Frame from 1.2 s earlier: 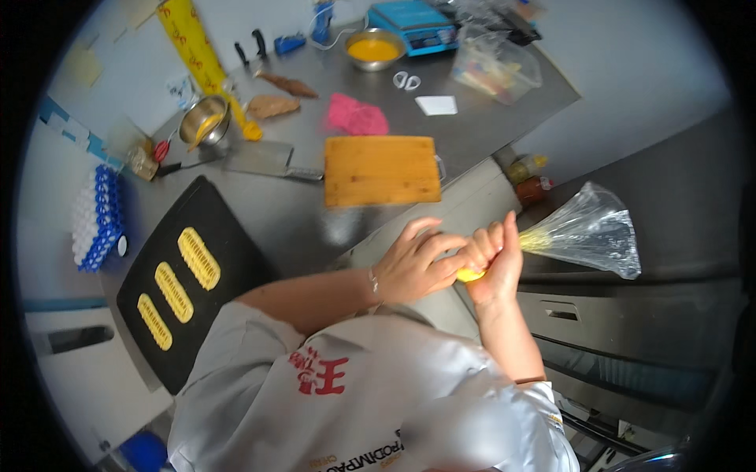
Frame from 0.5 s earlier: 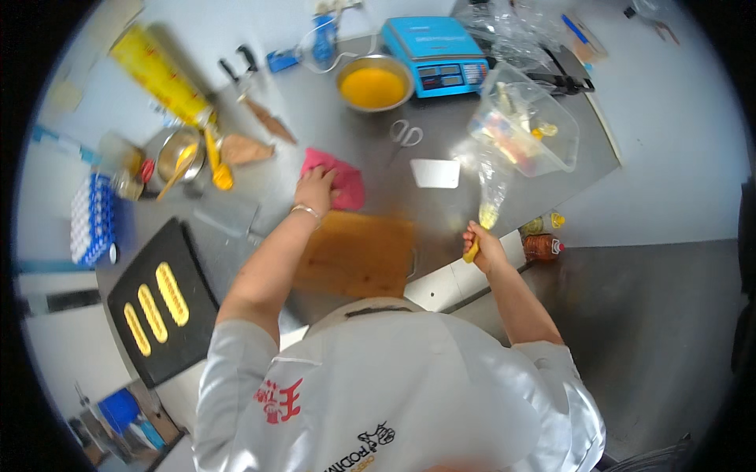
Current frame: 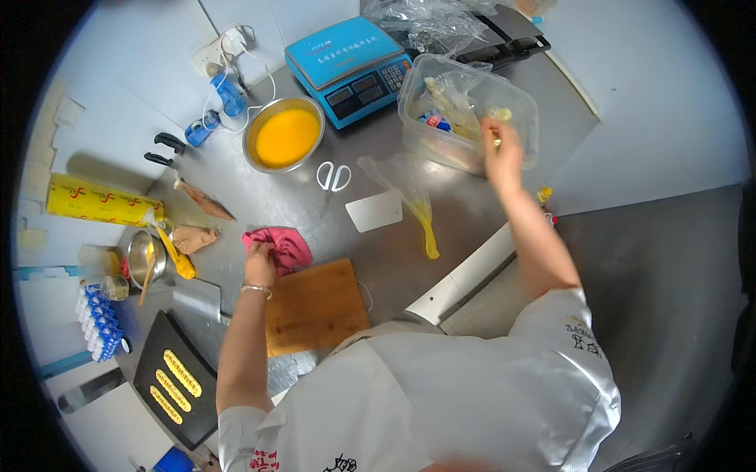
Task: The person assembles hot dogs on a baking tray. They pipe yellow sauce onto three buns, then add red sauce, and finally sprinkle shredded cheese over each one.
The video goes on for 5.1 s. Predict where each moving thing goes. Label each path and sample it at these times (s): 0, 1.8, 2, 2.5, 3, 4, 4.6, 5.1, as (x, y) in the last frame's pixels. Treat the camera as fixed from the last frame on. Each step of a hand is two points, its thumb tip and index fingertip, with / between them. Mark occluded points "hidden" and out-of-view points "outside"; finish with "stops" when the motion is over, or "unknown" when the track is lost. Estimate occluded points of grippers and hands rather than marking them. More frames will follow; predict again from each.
red sauce piping bag: hidden outside outside outside (156, 465) (167, 455) (155, 462) outside
left hand: (269, 254)/(270, 245) outside outside outside outside (160, 451)/(157, 448) (144, 445)/(145, 442) (141, 448)/(148, 452)
right hand: (486, 129)/(486, 124) outside outside outside (155, 453)/(155, 457) (161, 440)/(168, 452) (149, 455)/(159, 466) outside

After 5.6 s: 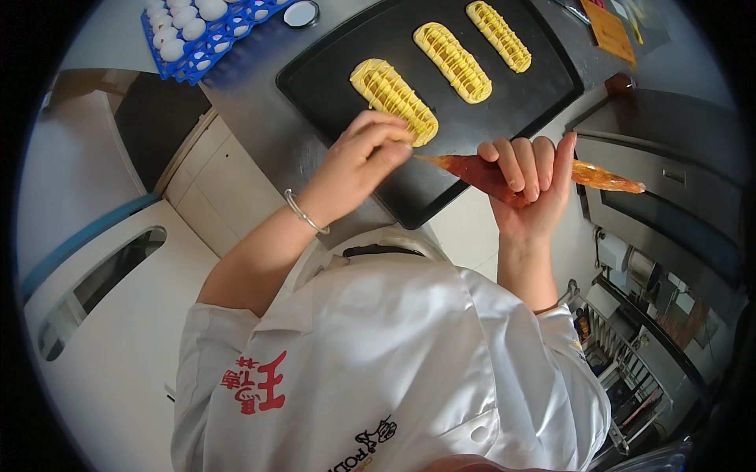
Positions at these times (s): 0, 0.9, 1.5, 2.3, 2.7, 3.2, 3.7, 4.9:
red sauce piping bag: (529, 175) (492, 87) (449, 59) (432, 60) (428, 74) (454, 77) (451, 108) (485, 163)
left hand: (401, 152)/(410, 138) (258, 101)/(245, 86) (264, 105)/(255, 86) (263, 103)/(252, 82) stops
right hand: (573, 134)/(548, 188) (497, 54)/(477, 94) (458, 29)/(435, 71) (435, 34)/(417, 72) (429, 48)/(411, 89) (466, 51)/(441, 91) (459, 83)/(435, 122) (485, 141)/(457, 169)

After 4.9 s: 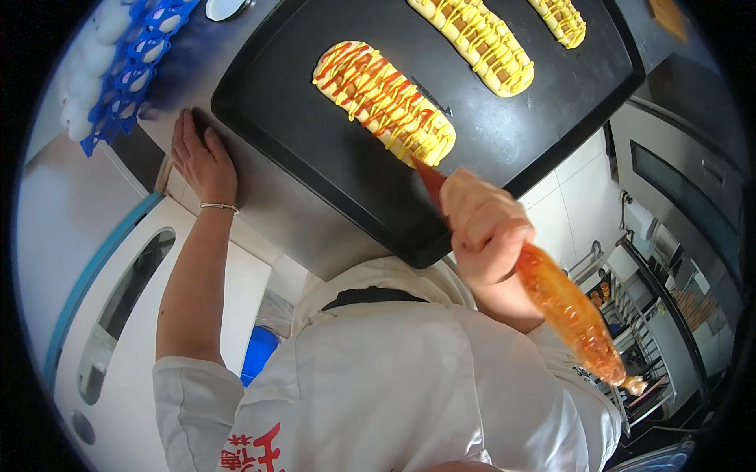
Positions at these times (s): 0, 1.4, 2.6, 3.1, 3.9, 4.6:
red sauce piping bag: (517, 254) (621, 132) (587, 54) (612, 86) (611, 149) (613, 178)
right hand: (524, 231)/(477, 241) (665, 114)/(631, 145) (598, 11)/(547, 48) (631, 50)/(579, 79) (637, 113)/(585, 134) (636, 146)/(585, 163)

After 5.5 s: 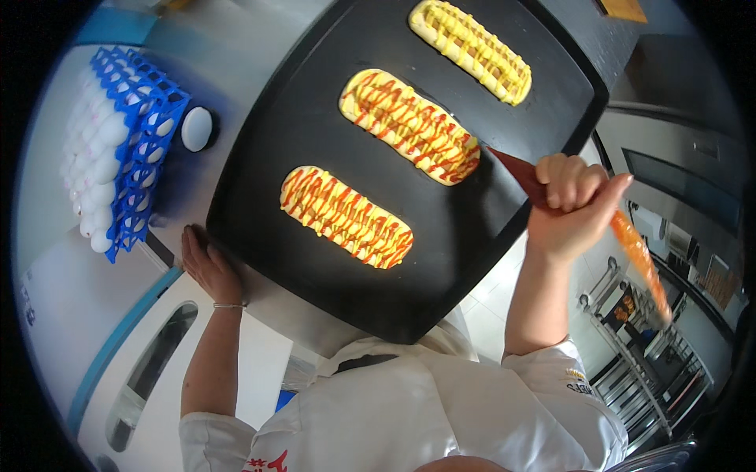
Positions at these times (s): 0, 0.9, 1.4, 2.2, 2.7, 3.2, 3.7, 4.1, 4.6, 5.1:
red sauce piping bag: (591, 201) (479, 51) (482, 87) (615, 164) (532, 36) (432, 35) (510, 3) outside outside outside
left hand: (208, 245)/(191, 226) (212, 246)/(194, 228) (211, 246)/(194, 227) (217, 235)/(195, 221) (256, 275)/(229, 276) (256, 275)/(230, 274) (255, 275)/(229, 272) (256, 281)/(230, 276) (253, 286)/(231, 280) (251, 286)/(229, 280)
right hand: (630, 178)/(583, 208) outside/(446, 68) (474, 25)/(445, 99) (647, 106)/(623, 167) outside/(506, 53) (359, 16)/(392, 80) outside/(485, 20) unknown

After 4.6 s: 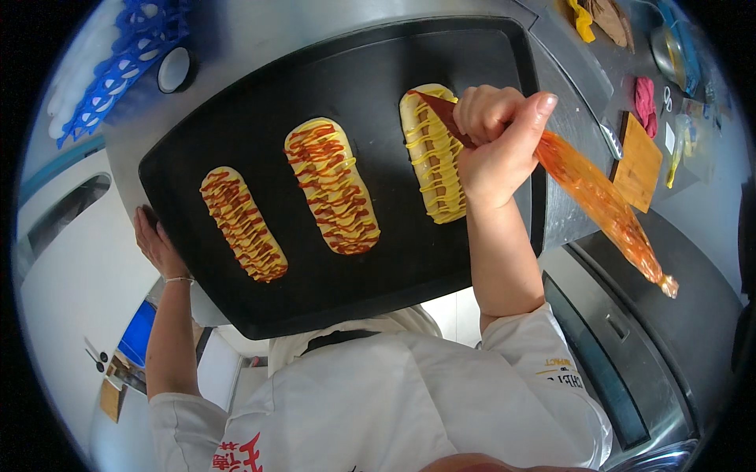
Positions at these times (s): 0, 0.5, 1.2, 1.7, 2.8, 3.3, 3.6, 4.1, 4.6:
red sauce piping bag: (537, 146) (555, 190) (557, 228) (542, 256) (539, 294) (533, 297) (583, 261) (544, 133) (596, 145)
right hand: (551, 98)/(494, 138) (586, 153)/(517, 177) (586, 199)/(518, 210) (562, 228)/(501, 238) (572, 265)/(518, 270) (556, 272)/(509, 279) (618, 247)/(568, 256) (537, 71)/(482, 121) (625, 108)/(568, 121)

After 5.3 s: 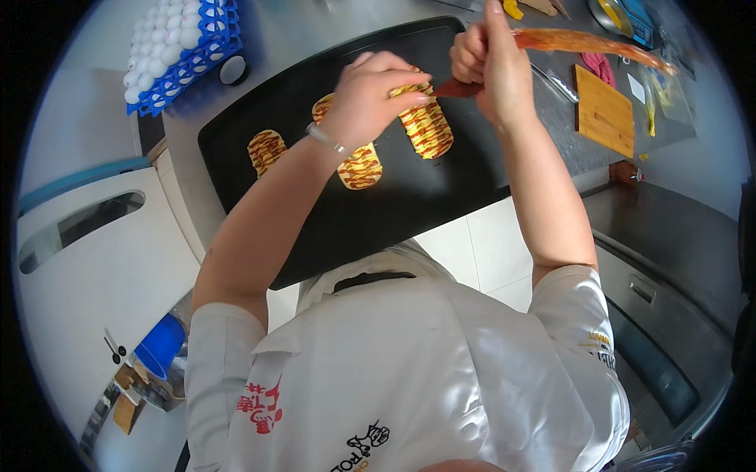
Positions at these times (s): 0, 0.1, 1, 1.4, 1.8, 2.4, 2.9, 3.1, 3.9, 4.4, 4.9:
red sauce piping bag: (517, 45) (514, 40) (533, 38) (580, 97) (549, 235) (566, 398) (601, 368) (602, 346) (647, 251) (643, 101) (648, 88)
left hand: (418, 98)/(419, 79) (440, 98)/(437, 81) (438, 82)/(427, 74) (447, 109)/(464, 109) (440, 296)/(438, 292) (480, 384)/(477, 384) (575, 363)/(584, 359) (580, 337)/(594, 327) (580, 62)/(576, 54) (600, 142)/(602, 126) (494, 254)/(485, 253)
right hand: (490, 2)/(485, 51) (489, 1)/(483, 47) outside/(515, 44) (590, 80)/(556, 72) (560, 187)/(535, 238) (576, 395)/(538, 410) (615, 360)/(594, 373) (611, 337)/(594, 345) (630, 248)/(619, 256) (654, 134)/(662, 125) (567, 177)/(562, 161)

